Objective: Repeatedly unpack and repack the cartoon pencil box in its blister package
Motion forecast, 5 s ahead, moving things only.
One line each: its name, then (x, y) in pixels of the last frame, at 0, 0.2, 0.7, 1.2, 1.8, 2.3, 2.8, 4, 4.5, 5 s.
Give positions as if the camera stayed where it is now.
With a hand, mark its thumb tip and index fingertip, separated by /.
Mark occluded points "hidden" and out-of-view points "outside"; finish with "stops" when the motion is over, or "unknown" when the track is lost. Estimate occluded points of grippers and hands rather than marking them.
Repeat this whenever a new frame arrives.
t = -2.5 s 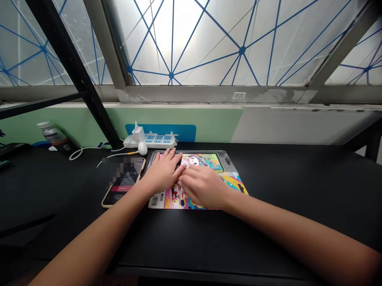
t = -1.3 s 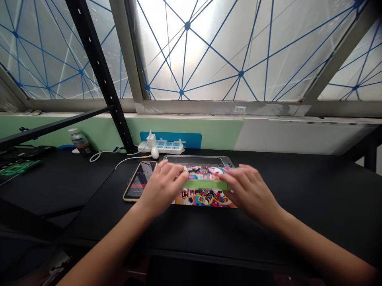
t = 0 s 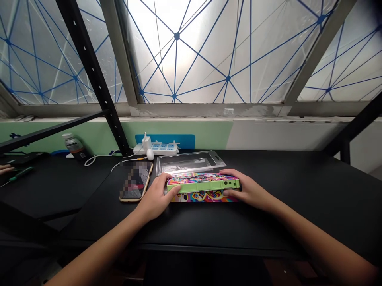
green cartoon pencil box: (203, 184) (202, 184) (201, 184) (198, 186) (197, 185) (202, 184) (202, 180) (186, 161) (184, 163) (183, 162)
colorful cartoon backing card: (203, 196) (203, 196) (203, 196) (203, 196) (203, 196) (203, 196) (203, 196) (206, 186) (207, 190) (210, 196)
left hand: (177, 184)/(173, 179) (175, 182)/(172, 178) (180, 194)/(173, 172) (179, 195)/(169, 166) (171, 183)/(172, 173) (167, 180)/(170, 171) (178, 189)/(170, 163) (189, 162)/(186, 156) stops
right hand: (225, 190)/(220, 175) (222, 183)/(226, 184) (219, 175)/(218, 174) (194, 175)/(198, 176) (214, 206)/(212, 196) (230, 196)/(224, 175) (223, 193)/(222, 169) (189, 208)/(182, 182) (188, 195)/(185, 179) (189, 189)/(193, 180)

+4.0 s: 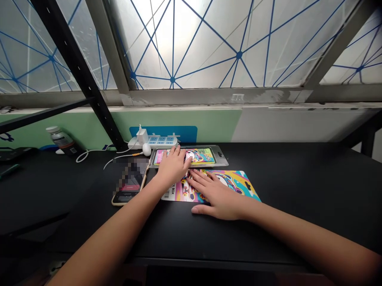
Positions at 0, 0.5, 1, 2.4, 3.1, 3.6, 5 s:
green cartoon pencil box: (187, 156) (185, 160) (184, 158) (185, 168) (182, 170) (201, 172) (199, 166)
clear plastic blister shell: (190, 157) (187, 163) (188, 160) (194, 170) (188, 172) (201, 173) (202, 164)
colorful cartoon backing card: (210, 186) (211, 194) (216, 198) (256, 173) (238, 174) (240, 172) (205, 176)
left hand: (191, 158)/(187, 151) (191, 162)/(185, 154) (190, 161)/(185, 152) (195, 170)/(190, 162) (204, 159)/(203, 157) (182, 146)/(186, 148) (198, 174)/(195, 156)
right hand: (192, 214)/(183, 182) (190, 198)/(186, 178) (191, 191)/(195, 180) (233, 159)/(241, 163) (216, 160)/(221, 164) (227, 168)/(224, 158) (208, 175)/(209, 170)

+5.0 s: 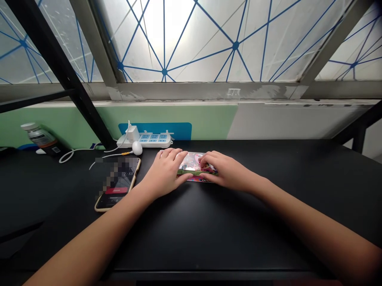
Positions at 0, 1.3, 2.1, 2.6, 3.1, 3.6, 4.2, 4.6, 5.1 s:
green cartoon pencil box: (192, 165) (194, 159) (180, 162) (173, 163) (185, 164) (183, 163) (179, 157) (181, 157) (184, 157)
clear plastic blister shell: (193, 164) (196, 160) (181, 162) (173, 163) (187, 165) (184, 163) (181, 157) (184, 157) (187, 158)
colorful cartoon backing card: (197, 178) (202, 152) (194, 162) (218, 162) (241, 165) (239, 164) (269, 161) (194, 209) (193, 183)
left hand: (191, 174)/(188, 155) (185, 165)/(183, 148) (192, 176)/(184, 156) (192, 173)/(180, 150) (192, 175)/(183, 153) (191, 172)/(188, 155) (177, 157)/(180, 150) (180, 159)/(182, 156) (182, 160)/(184, 154)
right hand: (202, 175)/(203, 170) (205, 164)/(200, 154) (196, 180)/(188, 167) (215, 172)/(213, 169) (212, 178)/(210, 168) (203, 174)/(193, 158) (233, 155)/(216, 148) (155, 250)/(149, 212) (152, 199)/(153, 192)

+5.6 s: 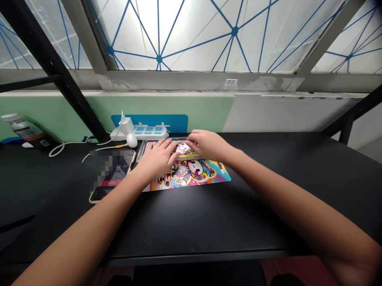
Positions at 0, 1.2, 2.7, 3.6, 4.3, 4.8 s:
green cartoon pencil box: (181, 149) (192, 157) (193, 168) (198, 165) (192, 169) (196, 173)
clear plastic blister shell: (182, 150) (184, 142) stops
left hand: (178, 153)/(177, 144) (166, 164)/(169, 153) (174, 179)/(160, 141) (171, 179)/(158, 140) (167, 174)/(169, 162) (167, 165)/(165, 161)
right hand: (185, 147)/(187, 150) (216, 160)/(213, 151) (218, 155)/(214, 151) (229, 145)/(225, 150) (223, 178)/(217, 148) (224, 153)/(224, 158)

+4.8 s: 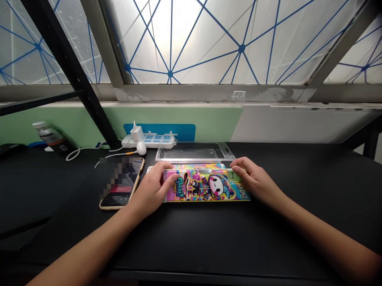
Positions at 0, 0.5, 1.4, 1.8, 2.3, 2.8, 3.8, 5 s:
green cartoon pencil box: (204, 184) (206, 184) (196, 178) (201, 187) (206, 185) (204, 177) (194, 154) (184, 158)
clear plastic blister shell: (195, 153) (195, 153) (195, 153) (195, 153) (195, 153) (195, 153) (195, 153) (187, 159)
colorful cartoon backing card: (194, 168) (194, 168) (194, 168) (194, 168) (194, 168) (194, 168) (194, 168) (206, 194)
left hand: (176, 175)/(173, 170) (185, 199)/(177, 161) (182, 191)/(171, 159) (177, 189)/(173, 165) (169, 175)/(171, 164) (179, 192)/(167, 155) (178, 158)/(174, 148) (180, 160)/(177, 151)
right hand: (233, 164)/(233, 170) (226, 168)/(229, 172) (202, 163)/(198, 164) (235, 212)/(221, 193) (245, 199)/(229, 163) (235, 189)/(227, 161) (215, 155)/(210, 146) (194, 194)/(197, 181)

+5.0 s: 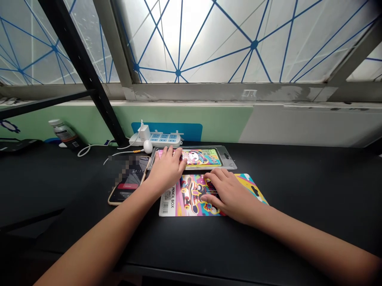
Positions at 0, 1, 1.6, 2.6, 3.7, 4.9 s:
green cartoon pencil box: (190, 158) (186, 162) (186, 168) (181, 165) (203, 174) hidden
clear plastic blister shell: (193, 159) (188, 162) (190, 169) (184, 166) (205, 175) hidden
colorful cartoon backing card: (212, 195) (245, 180) (260, 178) (265, 173) (254, 179) (214, 174)
left hand: (185, 159)/(182, 151) (185, 162)/(181, 157) (186, 170)/(181, 162) (181, 170)/(176, 158) (186, 157)/(187, 150) (154, 139)/(167, 141)
right hand: (200, 194)/(203, 182) (231, 159)/(239, 166) (233, 158)/(234, 162) (228, 157)/(232, 161) (227, 164)/(230, 164) (237, 150)/(235, 150)

